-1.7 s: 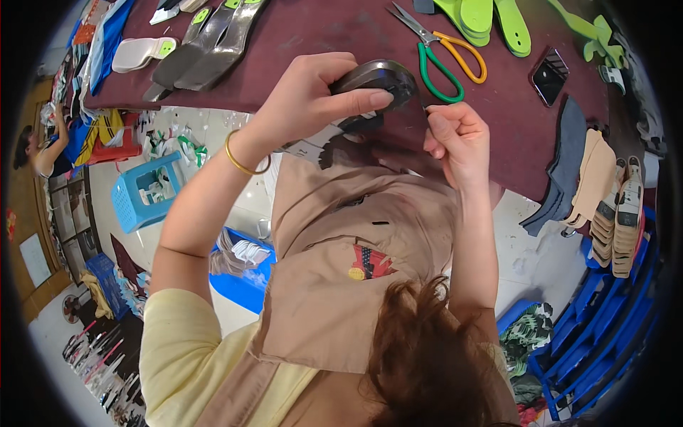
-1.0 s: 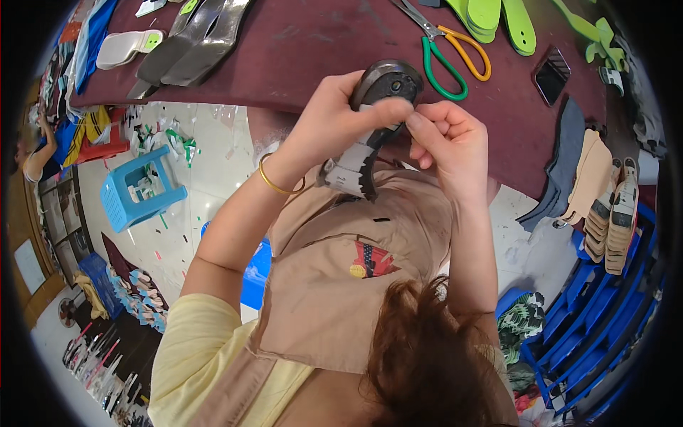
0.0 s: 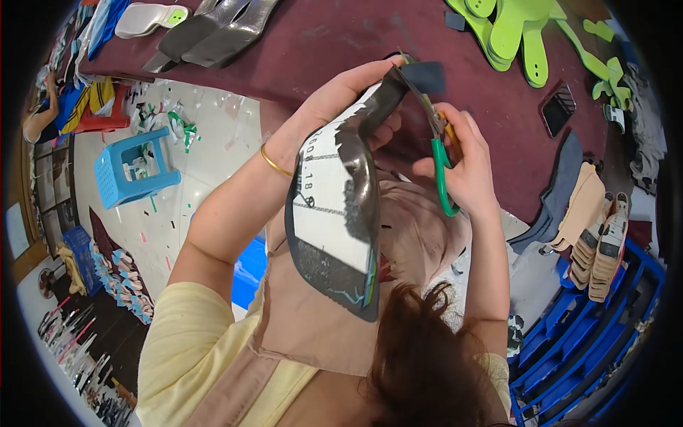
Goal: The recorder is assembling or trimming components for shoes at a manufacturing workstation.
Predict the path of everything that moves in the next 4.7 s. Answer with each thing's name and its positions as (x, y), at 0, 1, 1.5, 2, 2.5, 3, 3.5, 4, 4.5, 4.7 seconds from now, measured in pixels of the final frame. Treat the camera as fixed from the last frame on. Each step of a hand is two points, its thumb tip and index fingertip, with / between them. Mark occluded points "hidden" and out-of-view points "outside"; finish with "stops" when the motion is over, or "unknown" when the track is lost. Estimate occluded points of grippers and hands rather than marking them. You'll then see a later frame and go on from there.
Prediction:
metallic leather-wrapped insole: (341, 187) (361, 191) (385, 120) (388, 138) (370, 164) (362, 176) (402, 158) (402, 172) (418, 149) (419, 148)
green and orange scissors: (437, 130) (432, 127) (500, 85) stops
small metallic leather offcut: (425, 77) (413, 71) (349, 72) (353, 10) stops
left hand: (394, 64)/(396, 89) (401, 77)/(413, 95) (388, 56)/(405, 61) (414, 60)/(433, 82) (412, 74)/(433, 106) (432, 108)/(435, 143) (428, 166)/(434, 106) (440, 119)/(436, 122) (446, 77)/(456, 120) (422, 89)/(442, 115)
right hand: (409, 168)/(435, 113) (409, 153)/(430, 111) (415, 103)/(423, 116) (414, 100)/(431, 111) (480, 76)/(454, 92) (437, 109)/(453, 122) (493, 87)/(468, 84) (507, 99)/(488, 101) (476, 101)/(437, 85) (451, 99)/(428, 88)

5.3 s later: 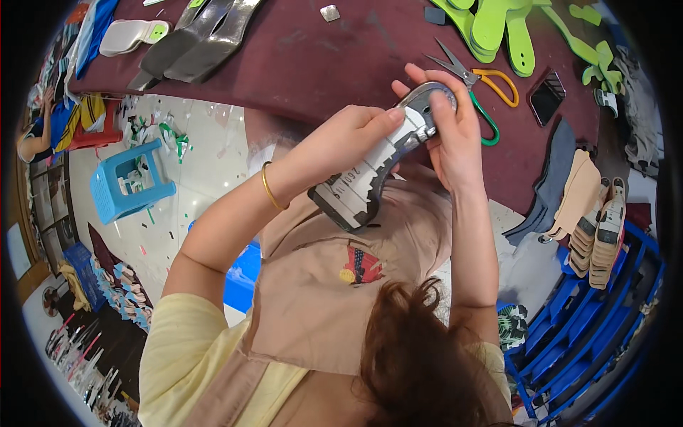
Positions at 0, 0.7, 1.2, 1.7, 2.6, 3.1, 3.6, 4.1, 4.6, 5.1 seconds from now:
metallic leather-wrapped insole: (382, 158) (327, 116) (331, 115) (211, 33) (207, 29) stops
green and orange scissors: (476, 81) (456, 58) (368, 57) (507, 91) (516, 130) stops
grey-backed metallic leather cover: (555, 173) (555, 173) (555, 173) (555, 173) (555, 173) (549, 162) (575, 333) (442, 123) (381, 55) (376, 50)
green insole with white printed underside: hidden hidden (497, 10) (497, 10) (497, 10) (497, 10) (497, 10) (497, 10) (497, 10) outside
left hand: (399, 113)/(398, 141) (391, 131)/(396, 91) (295, 111)/(294, 111) (181, 48)/(165, 52) (435, 41)/(428, 32) (515, 179)/(506, 176) (564, 178)/(557, 162) (425, 91)/(443, 111) (353, 10)/(359, 7) (462, 20)/(469, 6)
right hand: (432, 96)/(427, 69) (485, 76)/(461, 81) (392, 69)/(369, 82) (504, 111)/(499, 107) (528, 153)/(538, 150) (548, 141)/(548, 143) (573, 359)/(585, 349) (394, 181)/(412, 151) (428, 84)/(437, 67) (481, 22)/(514, 13)

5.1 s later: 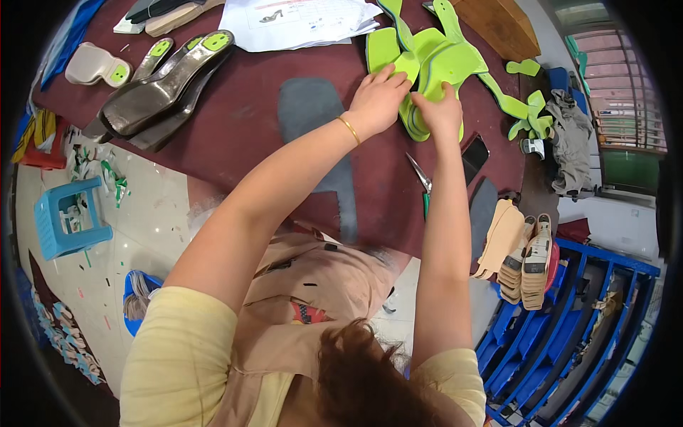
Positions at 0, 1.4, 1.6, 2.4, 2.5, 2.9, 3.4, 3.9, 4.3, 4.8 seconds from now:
green insole with white printed underside: (442, 70) (427, 194) (443, 201) (160, 175) (143, 206) (147, 186) (358, 173) (410, 222) (424, 248) (422, 250)
left hand: (397, 96)/(405, 82) (400, 204)/(404, 195) (379, 235)/(382, 224) (188, 240)/(180, 242) (179, 257)/(172, 258) (173, 255)/(167, 255) (295, 263)/(288, 262) (321, 279)/(321, 267) (328, 250)/(326, 244) (327, 260)/(326, 255)
right hand: (415, 96)/(448, 84) (422, 216)/(415, 195) (436, 217)/(430, 197) (196, 172)/(191, 161) (173, 194)/(168, 183) (181, 191)/(178, 173) (354, 187)/(339, 172) (409, 227)/(394, 206) (405, 264)/(408, 231) (399, 266)/(402, 239)

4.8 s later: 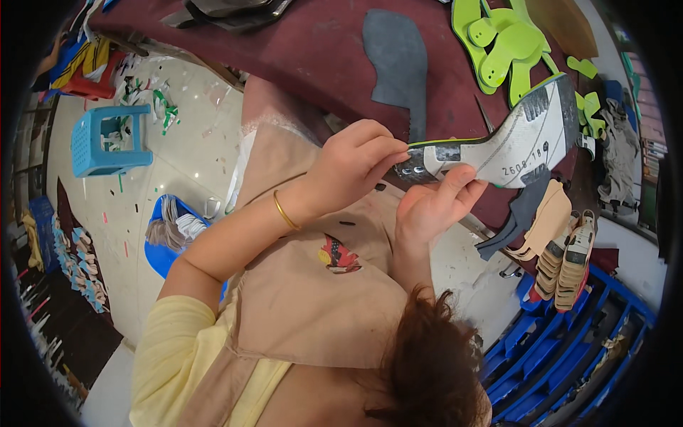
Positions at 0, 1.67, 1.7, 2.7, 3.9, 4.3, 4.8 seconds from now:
green insole with white printed underside: (499, 155) (509, 191) (509, 189) (496, 179) (502, 197) (498, 207) (501, 201)
left hand: (399, 158)/(402, 147) (428, 175)/(435, 158) (426, 173)/(433, 156) (407, 184)/(417, 165) (410, 216)/(430, 185) (408, 222)/(431, 196) (408, 218)/(430, 191)
right hand: (475, 172)/(477, 152) (500, 200)/(497, 181) (499, 200)/(497, 181) (486, 187)/(481, 178) (495, 207)/(493, 195) (490, 217)/(490, 205) (492, 210)/(491, 198)

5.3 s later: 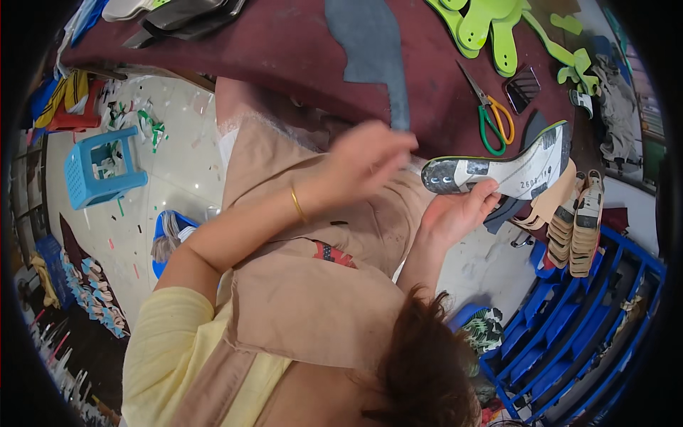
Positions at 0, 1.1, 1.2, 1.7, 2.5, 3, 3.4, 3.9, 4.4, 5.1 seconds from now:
grey-backed metallic leather cover: (368, 41) (357, 118) (356, 119) (351, 116) (323, 116) (321, 118) (324, 105) (347, 122) (342, 113) (307, 207)
green insole with white printed underside: (504, 173) (409, 124) (408, 125) (403, 120) (377, 127) (365, 128) (368, 113) (377, 107) (374, 101) (381, 130)
left hand: (395, 148)/(405, 130) (356, 55)/(415, 71) (353, 56)/(415, 72) (348, 52)/(414, 67) (345, 57)/(380, 70) (349, 59)/(373, 73) (359, 46)/(379, 60) (367, 86)/(381, 86) (358, 68)/(371, 78) (291, 200)/(291, 189)
right hand: (498, 184)/(499, 169) (409, 177)/(419, 151) (408, 180)/(418, 149) (406, 171)/(413, 141) (389, 141)/(381, 122) (408, 138)/(383, 119) (421, 135)/(389, 116) (404, 115)/(393, 104) (415, 117)/(392, 112) (389, 175)/(385, 149)

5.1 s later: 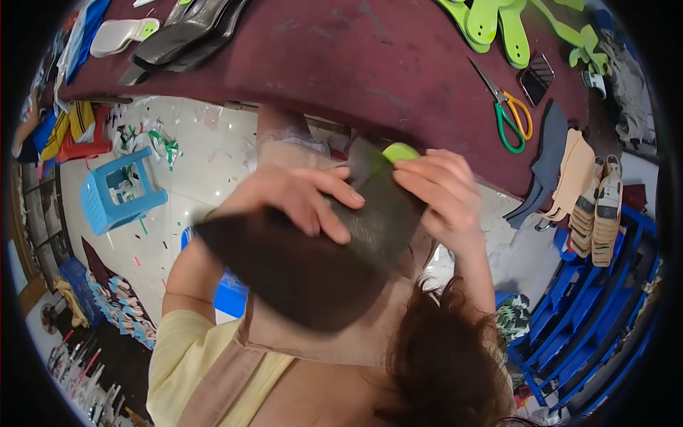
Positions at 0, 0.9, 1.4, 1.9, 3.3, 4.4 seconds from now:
grey-backed metallic leather cover: (331, 246) (339, 209) (324, 257) (295, 203) (352, 199) (417, 122)
green insole with white printed underside: (397, 156) (397, 124) (398, 122) (300, 234) (301, 192) (370, 131)
left hand: (315, 241)/(314, 229) (323, 199)/(318, 177) (300, 240)/(307, 232) (269, 165)/(285, 182) (302, 205)/(304, 176) (336, 133)/(354, 109)
right hand: (409, 194)/(402, 172) (405, 197)/(403, 176) (411, 220)/(400, 217) (396, 216)/(398, 201) (391, 225)/(395, 211) (404, 182)/(405, 146)

